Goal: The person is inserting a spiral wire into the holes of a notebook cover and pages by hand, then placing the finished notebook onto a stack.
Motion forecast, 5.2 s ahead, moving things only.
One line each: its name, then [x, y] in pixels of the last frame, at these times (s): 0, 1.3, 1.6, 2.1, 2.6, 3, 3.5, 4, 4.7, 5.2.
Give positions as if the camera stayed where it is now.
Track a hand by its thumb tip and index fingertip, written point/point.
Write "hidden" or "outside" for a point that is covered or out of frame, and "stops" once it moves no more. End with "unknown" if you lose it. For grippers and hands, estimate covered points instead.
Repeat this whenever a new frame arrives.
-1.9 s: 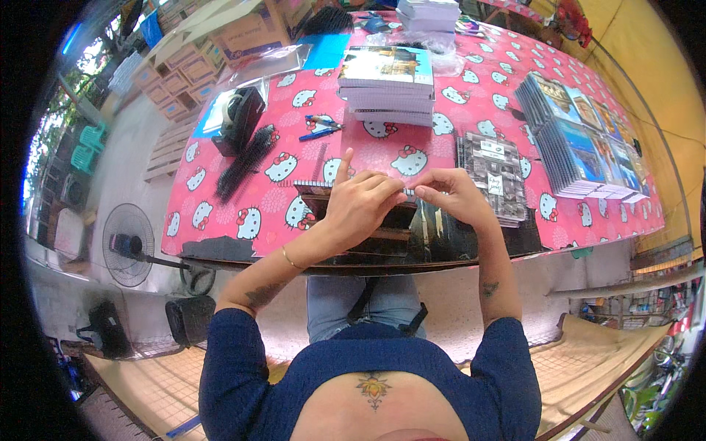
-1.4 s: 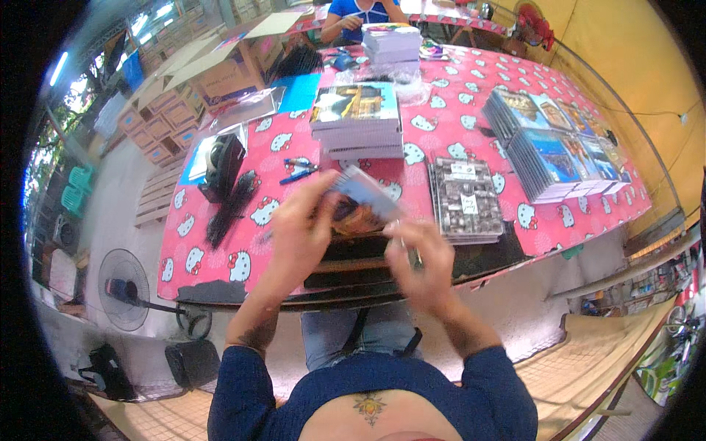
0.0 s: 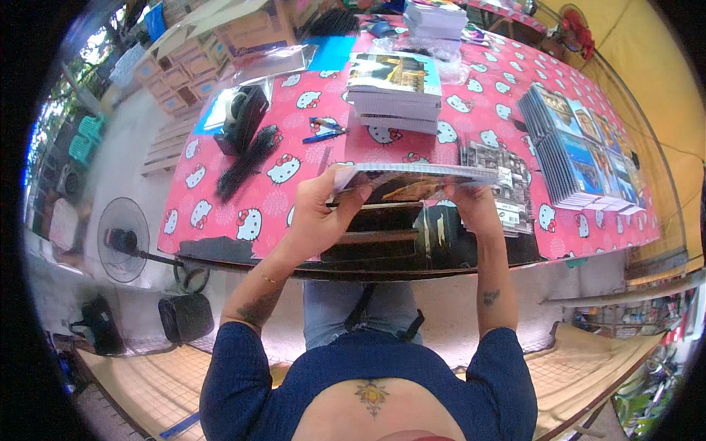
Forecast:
notebook with photo cover and gray collage back: [414, 182] [376, 196] [357, 204] [377, 197] [380, 200] [380, 201] [380, 197] [383, 196] [379, 199] [379, 202]
black spiral wire: [325, 158] [325, 158] [325, 158] [320, 168] [281, 215] [270, 208] [276, 189] [280, 191] [298, 186] [314, 189]
left hand: [364, 189]/[365, 175] [372, 220]/[373, 180] [324, 229]/[294, 201] [326, 151]/[322, 141] [314, 206]/[314, 198] [315, 197]/[311, 189] [343, 198]/[325, 156] [350, 213]/[323, 171] [366, 254]/[352, 210] [364, 246]/[359, 199]
right hand: [443, 189]/[445, 178] [400, 218]/[405, 188] [383, 209]/[403, 166] [413, 200]/[435, 167] [332, 196]/[332, 188] [333, 196]/[333, 189] [348, 191]/[347, 185] [348, 191]/[347, 188] [371, 199]/[367, 187] [369, 197]/[364, 175]

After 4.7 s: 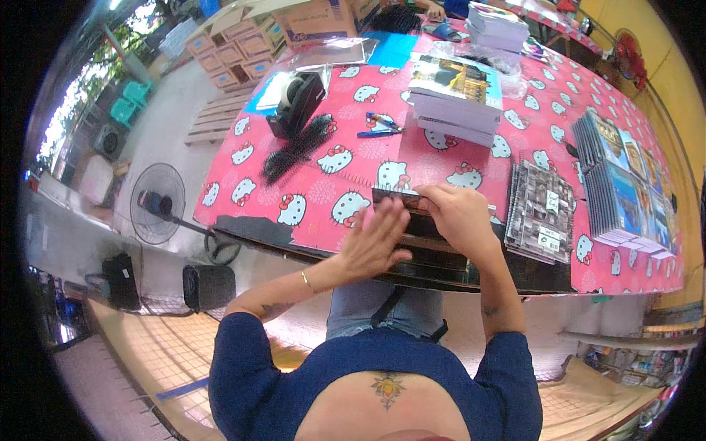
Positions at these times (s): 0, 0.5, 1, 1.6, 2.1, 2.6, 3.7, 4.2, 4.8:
notebook with photo cover and gray collage back: [432, 205] [429, 208] [420, 207] [410, 203] [402, 197] [400, 193] [521, 184] [547, 209] [547, 209]
notebook with photo cover and gray collage back: [455, 79] [455, 79] [455, 79] [455, 79] [455, 79] [455, 79] [455, 79] [478, 163] [463, 190]
black spiral wire: [355, 180] [370, 185] [374, 192] [374, 187] [396, 185] [410, 185] [540, 173] hidden hidden
left hand: [409, 257]/[403, 211] [408, 249]/[411, 201] [417, 265]/[429, 223] [427, 209]/[421, 156] [437, 196]/[429, 144] [449, 231]/[450, 182] [455, 81]/[470, 70] [445, 172]/[470, 168] [414, 183]/[412, 150]
right hand: [424, 204]/[422, 191] [423, 202]/[421, 179] [449, 213]/[454, 202] [439, 214]/[438, 203] [437, 212]/[432, 200] [438, 215]/[435, 201] [552, 229]/[559, 198] [533, 187]/[506, 178] [484, 229]/[493, 218]

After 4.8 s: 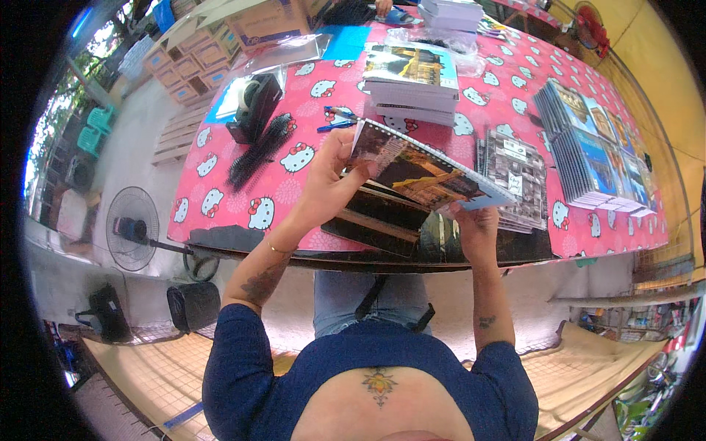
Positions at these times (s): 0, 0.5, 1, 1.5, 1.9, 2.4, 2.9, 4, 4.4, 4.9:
notebook with photo cover and gray collage back: [425, 171] [377, 187] [381, 187] [394, 190] [396, 192] [395, 190] [395, 190] [395, 193] [399, 187] [400, 192]
black spiral wire: hidden hidden hidden [267, 143] [291, 192] [290, 192] [292, 192] [290, 193] [299, 176] [309, 178]
left hand: [374, 170]/[368, 137] [347, 198]/[345, 162] [341, 214]/[324, 182] [288, 140]/[284, 135] [325, 188]/[324, 171] [324, 182]/[321, 184] [329, 192]/[327, 183] [333, 191]/[331, 179] [355, 182]/[343, 144] [372, 228]/[347, 185]
right hand: [453, 207]/[460, 194] [412, 208]/[439, 174] [407, 197]/[432, 171] [441, 192]/[469, 164] [349, 183]/[349, 175] [347, 182]/[349, 177] [345, 184]/[348, 177] [347, 190]/[348, 180] [366, 182]/[362, 175] [393, 189]/[384, 175]

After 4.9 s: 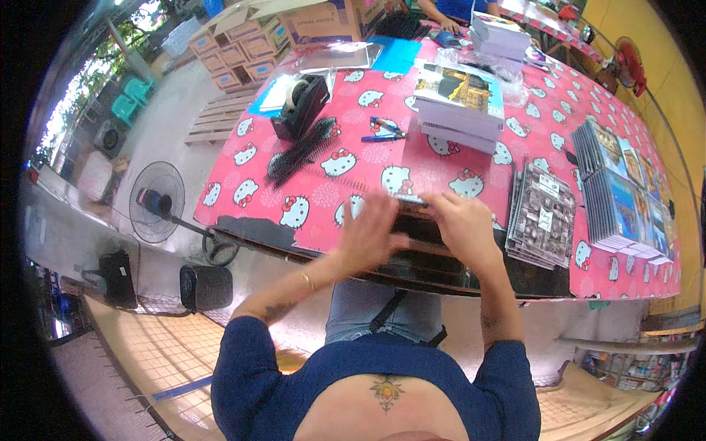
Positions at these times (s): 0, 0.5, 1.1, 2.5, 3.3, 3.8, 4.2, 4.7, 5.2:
notebook with photo cover and gray collage back: [439, 213] [436, 209] [434, 213] [410, 208] [415, 211] [560, 189] [546, 218] stops
notebook with photo cover and gray collage back: [459, 88] [459, 88] [459, 88] [459, 88] [459, 88] [459, 88] [462, 90] [449, 181] [417, 209]
black spiral wire: [353, 184] [373, 189] [383, 193] [408, 199] [405, 203] hidden hidden hidden hidden
left hand: [406, 243]/[389, 197] [411, 261]/[414, 211] [430, 231]/[428, 182] [446, 262]/[455, 216] [450, 224]/[455, 212] [498, 114]/[501, 92] [444, 109]/[456, 101] [409, 187]/[395, 125] [409, 228]/[430, 197]
right hand: [433, 209]/[427, 194] [434, 209]/[426, 192] [460, 228]/[478, 192] [446, 220]/[444, 208] [467, 214]/[470, 210] [574, 219]/[594, 205] [546, 197]/[556, 176] [478, 210]/[481, 192] [438, 231]/[458, 196]

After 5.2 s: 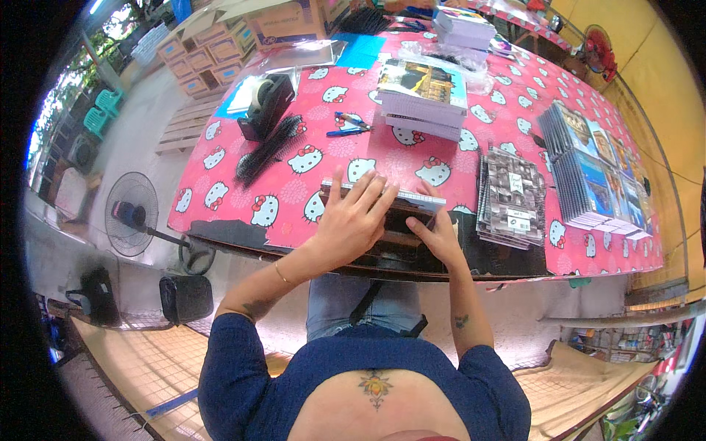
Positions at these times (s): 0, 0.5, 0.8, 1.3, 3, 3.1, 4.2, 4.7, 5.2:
notebook with photo cover and gray collage back: [384, 200] [397, 200] [405, 194] [404, 194] [409, 193] [409, 192] [405, 197] [396, 199] [391, 198]
black spiral wire: hidden hidden [281, 144] [309, 189] [319, 171] [320, 172] [366, 181] [371, 185] [376, 186]
left hand: [377, 218]/[395, 185] [316, 169]/[309, 152] [302, 137]/[295, 133] [338, 188]/[338, 177] [374, 197]/[357, 156] [376, 208]/[357, 164] [386, 234]/[382, 185] [388, 242]/[388, 200] [398, 239]/[403, 196]
right hand: [406, 220]/[425, 183] [418, 213]/[436, 187] [434, 205]/[454, 182] [359, 178]/[361, 173] [375, 184]/[375, 178] [375, 184]/[375, 179] [402, 200]/[398, 178] [419, 206]/[432, 164] [418, 206]/[433, 184]

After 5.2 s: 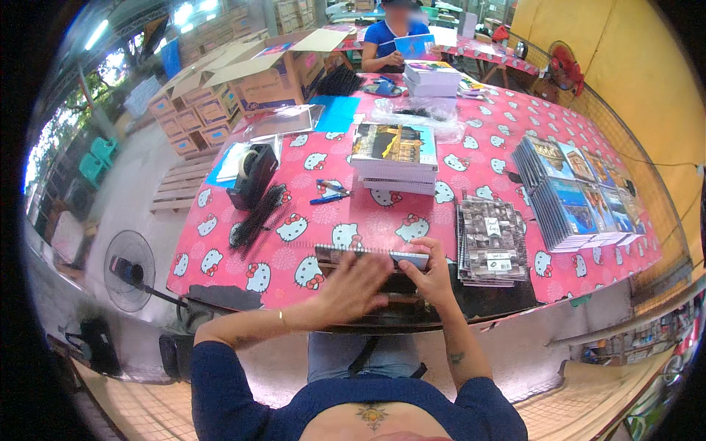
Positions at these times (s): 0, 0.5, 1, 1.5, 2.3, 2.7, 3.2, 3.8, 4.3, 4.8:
notebook with photo cover and gray collage back: [372, 260] [359, 261] [353, 259] [355, 259] [434, 241] [504, 236] stops
notebook with photo cover and gray collage back: [394, 144] [394, 144] [394, 144] [394, 144] [394, 144] [402, 146] [414, 223] [409, 248] [370, 260] [379, 253]
left hand: [383, 296]/[384, 257] [390, 299]/[394, 258] [396, 300]/[397, 258] [395, 257]/[393, 249] [392, 176]/[404, 162] [385, 164]/[391, 155] [377, 228]/[379, 195] [354, 234]/[366, 216] [360, 277]/[382, 247] [277, 217]/[272, 209]
right hand: [398, 264]/[411, 242] [399, 269]/[395, 253] [396, 269]/[393, 259] [409, 262]/[404, 251] [475, 267]/[473, 239] [475, 258]/[491, 225] [438, 251]/[438, 235] [418, 285]/[422, 270] [393, 284]/[415, 253] [400, 257]/[430, 219]

